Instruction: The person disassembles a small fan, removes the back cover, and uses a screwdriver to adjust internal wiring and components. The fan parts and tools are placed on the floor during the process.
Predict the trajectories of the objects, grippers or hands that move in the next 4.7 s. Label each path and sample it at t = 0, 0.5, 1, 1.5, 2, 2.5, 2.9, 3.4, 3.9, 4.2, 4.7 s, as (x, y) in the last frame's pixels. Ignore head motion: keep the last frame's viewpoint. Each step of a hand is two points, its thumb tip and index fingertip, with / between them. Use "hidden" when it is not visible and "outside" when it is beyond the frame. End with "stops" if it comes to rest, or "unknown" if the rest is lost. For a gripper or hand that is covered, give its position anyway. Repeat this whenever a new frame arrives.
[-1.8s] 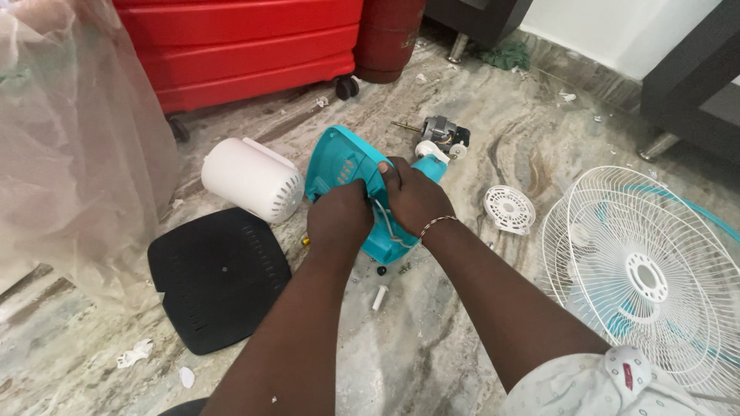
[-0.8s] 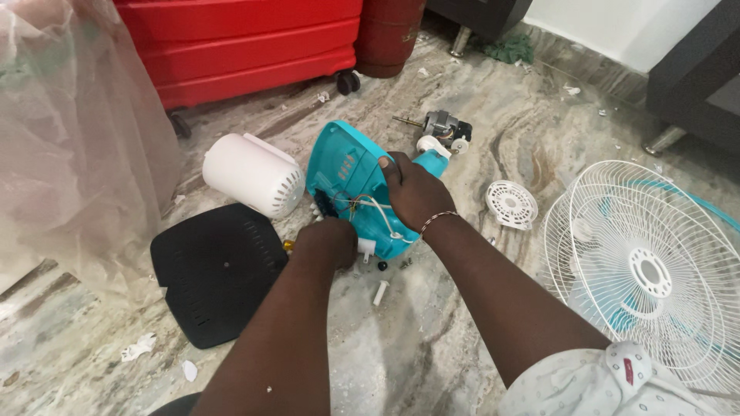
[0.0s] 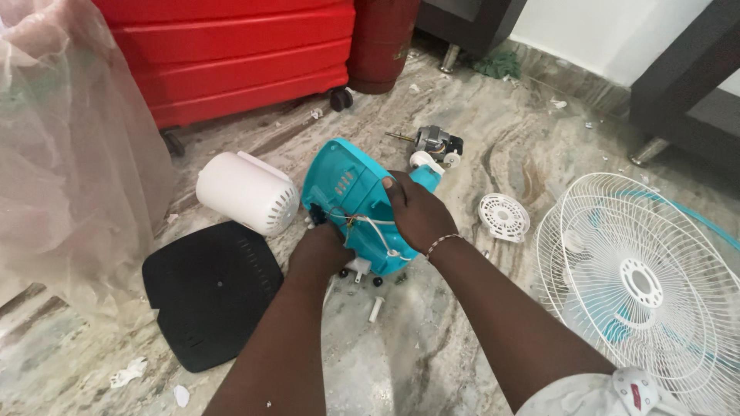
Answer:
teal fan base with motor: (358, 206) (369, 203) (378, 201) (393, 199) (414, 203) (433, 203) (451, 203) (464, 202) stops
black push-button switch block: (317, 215) (317, 217) (318, 217) (342, 201) (392, 187) (415, 180) (434, 188) (444, 190) (443, 181) (451, 180) (450, 186)
small white capacitor: (360, 266) (360, 266) (360, 266) (360, 266) (360, 266) (360, 266) (360, 266) (419, 246) (428, 246) (478, 229) (472, 210)
left hand: (351, 256)/(346, 239) (341, 240)/(325, 242) (333, 230)/(313, 229) (347, 225)/(332, 220) (384, 208)/(372, 194) (397, 198)/(391, 180) (417, 209)/(411, 193) (426, 211)/(421, 196) (425, 201)/(416, 190) (432, 199)/(422, 188) (432, 208)/(425, 195)
right hand: (387, 180)/(387, 176) (414, 184)/(411, 178) (431, 189)/(426, 182) (455, 192)/(446, 188) (479, 197)/(469, 200) (495, 195)/(488, 203) (504, 211)/(516, 212) (400, 262)/(412, 259) (409, 263)/(426, 250) (449, 248)/(462, 234) (462, 241)/(460, 228)

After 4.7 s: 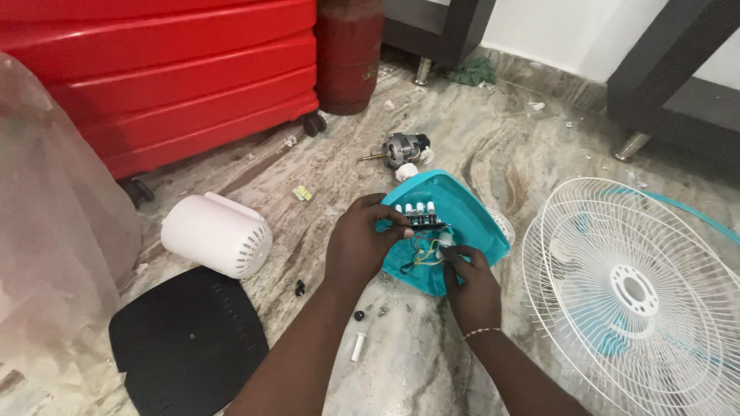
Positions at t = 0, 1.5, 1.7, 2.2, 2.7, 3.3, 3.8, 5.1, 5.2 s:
teal fan base with motor: (442, 229) (435, 239) (437, 237) (425, 237) (444, 246) (411, 238) (364, 231) (386, 232) (386, 232)
black push-button switch block: (421, 218) (420, 235) (420, 241) (424, 257) (436, 249) (390, 240) (346, 240) (380, 268) (380, 268)
left hand: (410, 237)/(402, 223) (395, 246)/(388, 234) (394, 250)/(387, 238) (396, 248)/(388, 237) (400, 244)/(393, 237) (357, 245)/(351, 241) (329, 252)/(326, 249) (336, 253)/(336, 259) (335, 256)/(337, 262)
right hand: (447, 265)/(444, 251) (479, 256)/(494, 213) (488, 265)/(498, 220) (631, 282)/(615, 252) (537, 278)/(531, 265) (463, 275)/(480, 250) (424, 265)/(429, 238) (479, 313)/(480, 271) (488, 317)/(487, 275)

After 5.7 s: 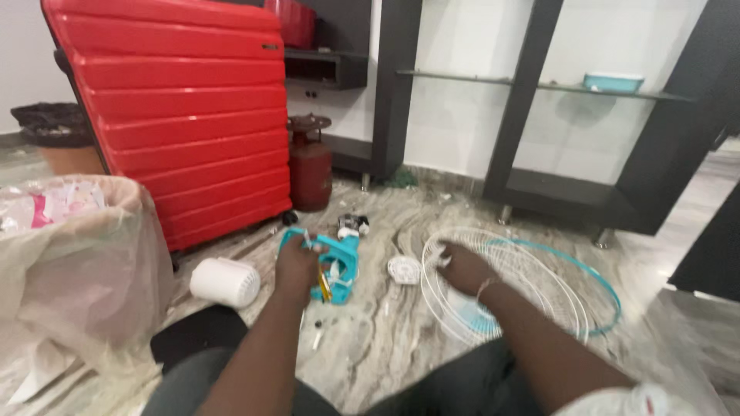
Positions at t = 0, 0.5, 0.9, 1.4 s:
yellow-handled screwdriver: (323, 285) (305, 305) (289, 321) (281, 364)
left hand: (320, 247)/(317, 236) (319, 241)/(312, 232) (305, 286)/(291, 283) (288, 324)/(276, 325)
right hand: (436, 267)/(439, 240) (461, 234)/(473, 213) (437, 266)/(459, 242) (451, 283)/(457, 261)

